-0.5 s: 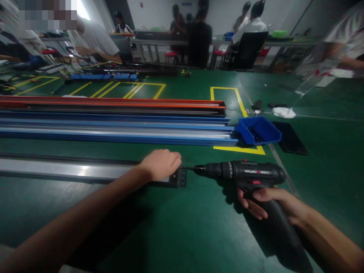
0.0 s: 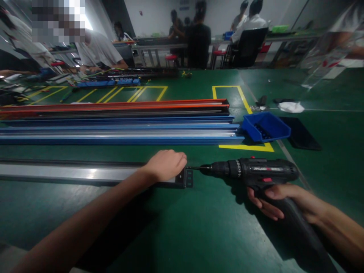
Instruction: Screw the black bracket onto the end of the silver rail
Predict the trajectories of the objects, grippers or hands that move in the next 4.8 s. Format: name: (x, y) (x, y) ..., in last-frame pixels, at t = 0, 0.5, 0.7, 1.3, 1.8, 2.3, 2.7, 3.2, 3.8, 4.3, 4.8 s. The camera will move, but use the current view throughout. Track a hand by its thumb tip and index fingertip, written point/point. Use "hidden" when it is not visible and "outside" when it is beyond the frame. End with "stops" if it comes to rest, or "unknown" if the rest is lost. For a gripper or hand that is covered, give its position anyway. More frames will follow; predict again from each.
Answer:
right hand: (270, 194)/(253, 196) (268, 193)/(255, 198) (267, 193)/(257, 200) (266, 193)/(257, 200) (265, 192)/(255, 199) (265, 190)/(254, 196) stops

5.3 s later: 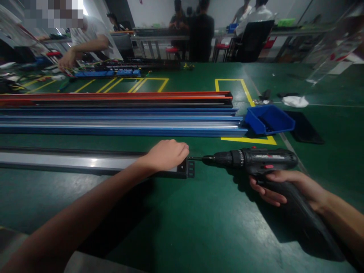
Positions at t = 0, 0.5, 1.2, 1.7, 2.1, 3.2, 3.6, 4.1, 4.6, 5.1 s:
right hand: (267, 177)/(254, 182) (269, 178)/(255, 184) (268, 180)/(250, 183) (268, 182)/(257, 189) stops

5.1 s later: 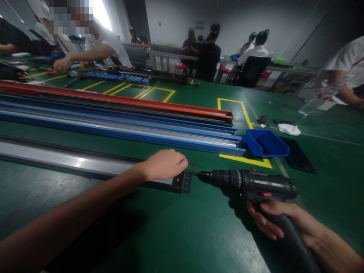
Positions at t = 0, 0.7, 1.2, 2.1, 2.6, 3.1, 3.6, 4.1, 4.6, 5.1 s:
black cordless drill: (267, 194) (266, 193) (265, 192) (262, 190) (261, 189) stops
right hand: (262, 205)/(252, 212) (262, 206)/(251, 211) (258, 193)/(250, 209) (259, 188)/(249, 207) (258, 187)/(248, 204) stops

